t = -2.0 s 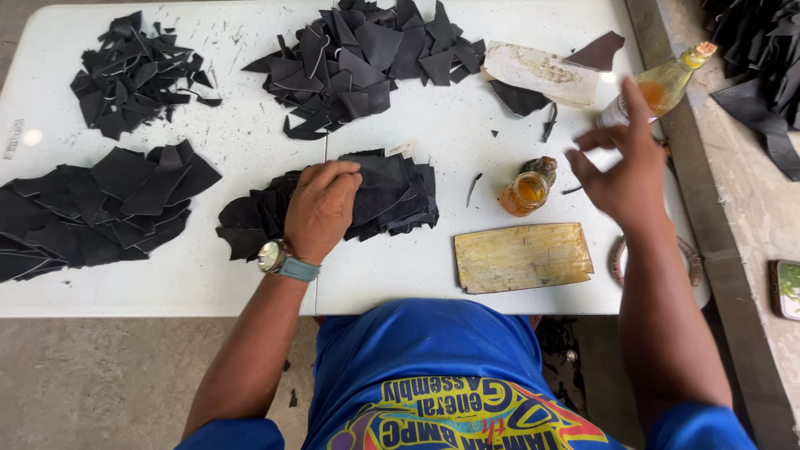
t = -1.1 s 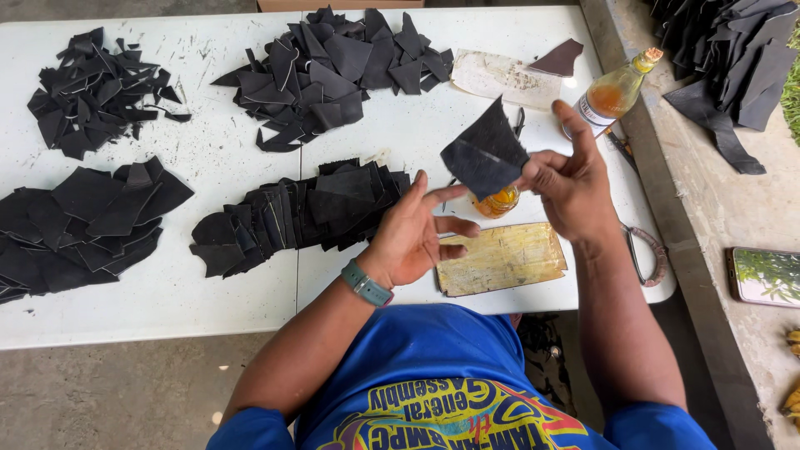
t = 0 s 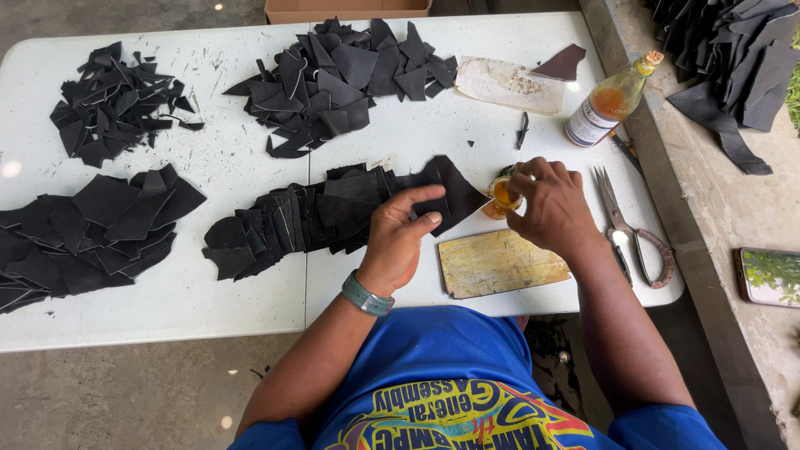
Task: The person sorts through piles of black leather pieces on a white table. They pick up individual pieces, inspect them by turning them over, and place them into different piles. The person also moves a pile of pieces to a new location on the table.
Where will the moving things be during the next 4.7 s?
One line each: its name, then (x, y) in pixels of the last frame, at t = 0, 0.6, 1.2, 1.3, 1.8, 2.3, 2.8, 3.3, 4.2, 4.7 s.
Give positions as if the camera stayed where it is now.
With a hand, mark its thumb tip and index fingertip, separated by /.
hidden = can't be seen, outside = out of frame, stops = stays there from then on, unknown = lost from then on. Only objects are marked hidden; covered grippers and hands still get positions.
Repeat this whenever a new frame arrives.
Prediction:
large angular black leather piece: (450, 191) (455, 180) (457, 186) (456, 186) (455, 183) (455, 184) (452, 184) (456, 194) (452, 190) (485, 245)
left hand: (440, 215)/(443, 187) (443, 215)/(450, 180) (445, 222)/(453, 185) (443, 218)/(452, 183) (441, 216)/(451, 182) (440, 214)/(450, 182) (439, 212)/(447, 182) (441, 222)/(452, 193) (438, 220)/(447, 191) (476, 273)/(467, 219)
right hand: (509, 212)/(513, 198) (512, 244)/(505, 172) (505, 226)/(498, 169) (511, 232)/(494, 197) (488, 264)/(475, 212) (474, 258)/(470, 213) (471, 280)/(464, 239) (490, 234)/(491, 184) (470, 271)/(463, 223) (492, 244)/(538, 163)

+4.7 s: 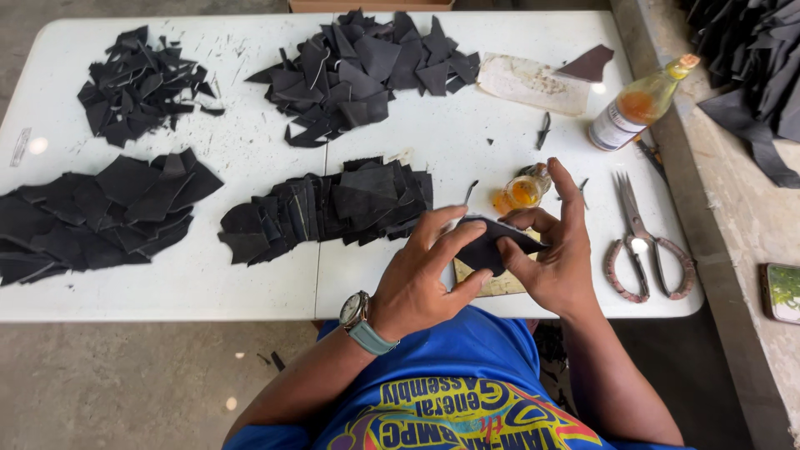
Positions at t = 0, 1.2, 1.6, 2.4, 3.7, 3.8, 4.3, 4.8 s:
large angular black leather piece: (494, 245) (378, 232) stops
loose heap of black leather scraps: (358, 70) (358, 70) (358, 70) (358, 70) (471, 96) (471, 98) (471, 98) (487, 87)
left hand: (486, 276)/(478, 222) (415, 277)/(409, 260) (494, 331)/(486, 316) (261, 30)/(221, 34) (446, 35)/(430, 3) (398, 56)/(388, 2) (330, 141)/(313, 70) (444, 108)/(444, 40)
right hand: (502, 247)/(553, 166) (497, 264)/(547, 195) (526, 222)/(580, 150) (482, 95)/(504, 12) (545, 39)/outside (515, 2)/outside (383, 18)/outside (444, 34)/outside

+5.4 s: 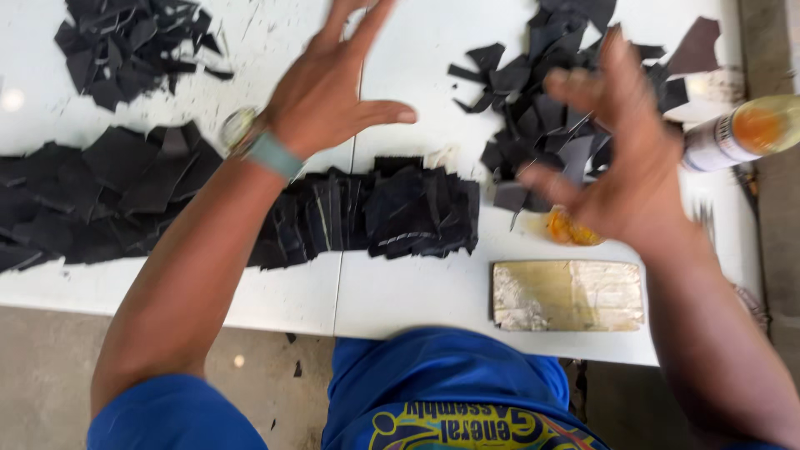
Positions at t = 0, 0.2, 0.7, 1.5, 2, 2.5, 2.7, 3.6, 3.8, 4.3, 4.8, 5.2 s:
large angular black leather piece: (402, 211) (402, 211) (402, 211) (410, 98) (425, 96) stops
overlapping row of stacked black leather pieces: (356, 212) (356, 212) (362, 189) (372, 101) (385, 103) stops
narrow tapered black leather strip: hidden hidden hidden hidden hidden hidden (499, 196) (491, 222) (493, 221) (525, 259) (524, 263) (518, 255)
left hand: (411, 127)/outside (344, 233)/(277, 110) (316, 253)/(296, 208) (331, 162)/(311, 98) (500, 211)/(480, 171) (512, 162)/(522, 159) (507, 153)/(513, 149) (487, 226)/(497, 202) (486, 239)/(492, 204) (502, 277)/(519, 225) (498, 278)/(519, 225) (495, 273)/(513, 220)
right hand: (516, 178)/(599, 52) (460, 260)/(445, 213) (454, 237)/(404, 227) (448, 210)/(433, 151) (505, 314)/(509, 256) (592, 258)/(609, 230) (590, 244)/(601, 221) (587, 272)/(606, 238) (597, 279)/(613, 255) (600, 347)/(568, 256) (570, 329)/(549, 269) (536, 329)/(528, 271)

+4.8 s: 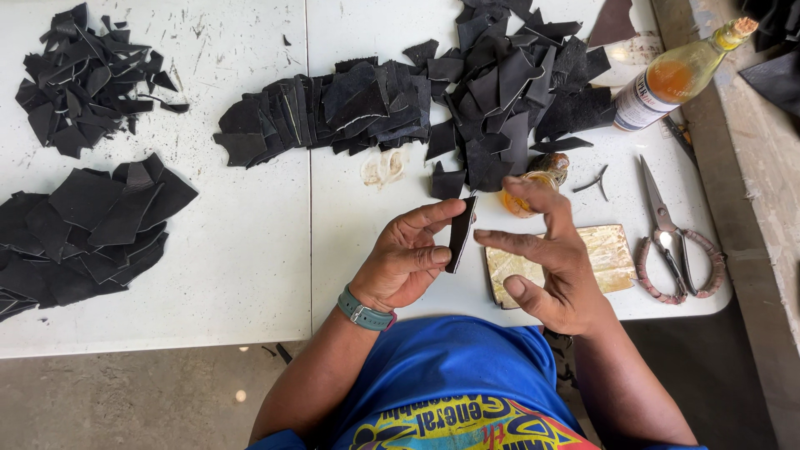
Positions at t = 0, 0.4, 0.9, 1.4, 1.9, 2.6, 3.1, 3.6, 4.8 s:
narrow tapered black leather strip: (460, 234) (455, 228) (452, 227) (417, 197) (402, 187) stops
small notched black leather piece: (446, 183) (446, 183) (446, 183) (446, 183) (446, 183) (454, 194) (455, 226) (456, 268) (459, 222)
left hand: (445, 255)/(458, 204) (443, 251)/(453, 201) (441, 250)/(449, 203) (421, 215)/(405, 175) (370, 185)/(392, 184) (449, 190)/(444, 173) (453, 228)/(451, 195) (461, 276)/(449, 241) (448, 247)/(456, 203)
right hand: (504, 285)/(481, 235) (480, 294)/(465, 241) (479, 310)/(468, 263) (490, 293)/(495, 246) (545, 220)/(548, 199) (551, 218)/(565, 198) (473, 250)/(519, 183) (484, 262)/(518, 189) (499, 271)/(491, 196)

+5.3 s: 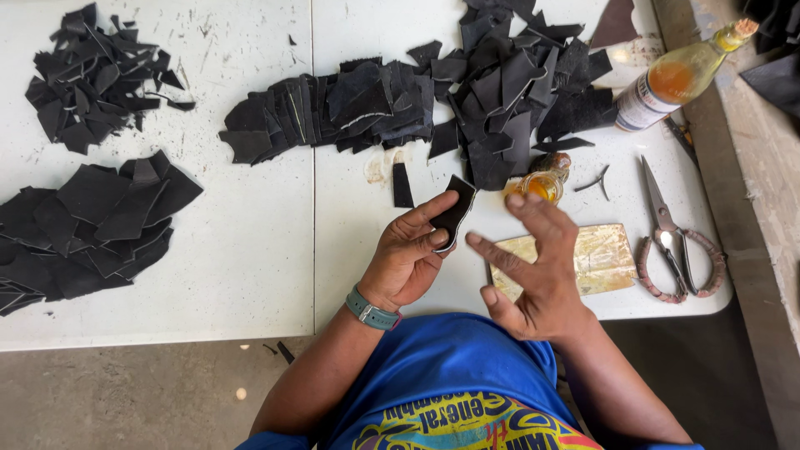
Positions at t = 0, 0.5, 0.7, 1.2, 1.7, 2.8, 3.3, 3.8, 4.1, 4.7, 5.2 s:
small notched black leather piece: (452, 214) (444, 208) (441, 202) (451, 211) (448, 211) (389, 188) (395, 189) stops
handful of black leather scraps: hidden hidden hidden hidden hidden hidden hidden hidden (517, 96) (524, 100) (495, 142)
left hand: (442, 238)/(451, 196) (447, 244)/(445, 196) (446, 237)/(443, 185) (445, 247)/(448, 198) (444, 243)/(449, 192) (375, 200)/(356, 164) (385, 194)/(393, 192) (404, 175)/(402, 167) (541, 128)/(519, 40) (518, 121)/(523, 76) (477, 152)/(475, 130)
right hand: (479, 287)/(471, 237) (510, 286)/(475, 209) (467, 290)/(461, 213) (479, 245)/(480, 190) (481, 271)/(473, 222) (554, 247)/(564, 188) (542, 230)/(569, 184) (550, 223)/(566, 181) (556, 223)/(572, 186) (534, 211)/(596, 136) (544, 219)/(564, 172)

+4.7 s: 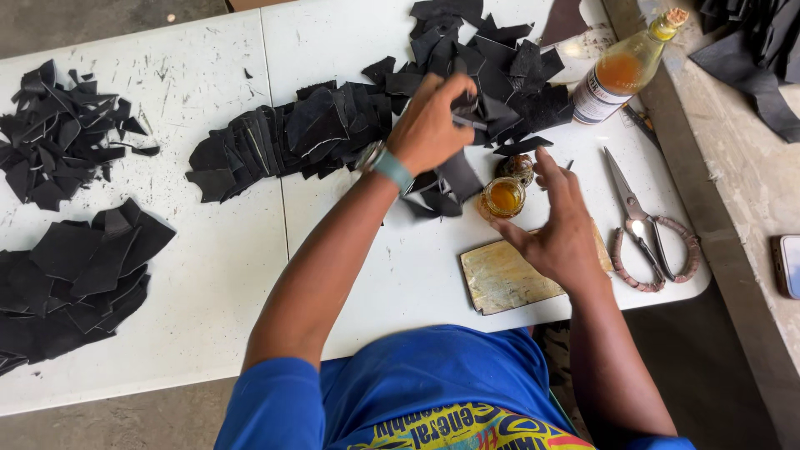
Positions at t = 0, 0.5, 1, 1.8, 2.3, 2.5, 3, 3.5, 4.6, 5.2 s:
rectangular black leather piece: (459, 176) (459, 176) (452, 204) (385, 229) (378, 235) (384, 259) (394, 276) (398, 274) (396, 257) (319, 227)
handful of black leather scraps: (478, 115) (451, 160) stops
left hand: (473, 136)/(473, 93) (430, 173)/(427, 152) (441, 211)/(437, 203) (387, 219)/(375, 163) (397, 232)/(394, 197) (401, 241)/(395, 214) (404, 271)/(408, 220) (400, 269)/(409, 218) (402, 252)/(408, 204) (329, 240)/(328, 245)
right hand: (494, 224)/(540, 149) (504, 232)/(516, 185) (488, 238)/(503, 208) (568, 239)/(601, 192) (525, 291)/(518, 209) (513, 292)/(476, 216) (489, 302)/(442, 227) (453, 319)/(429, 261) (432, 344)/(420, 288) (514, 268)/(522, 238)

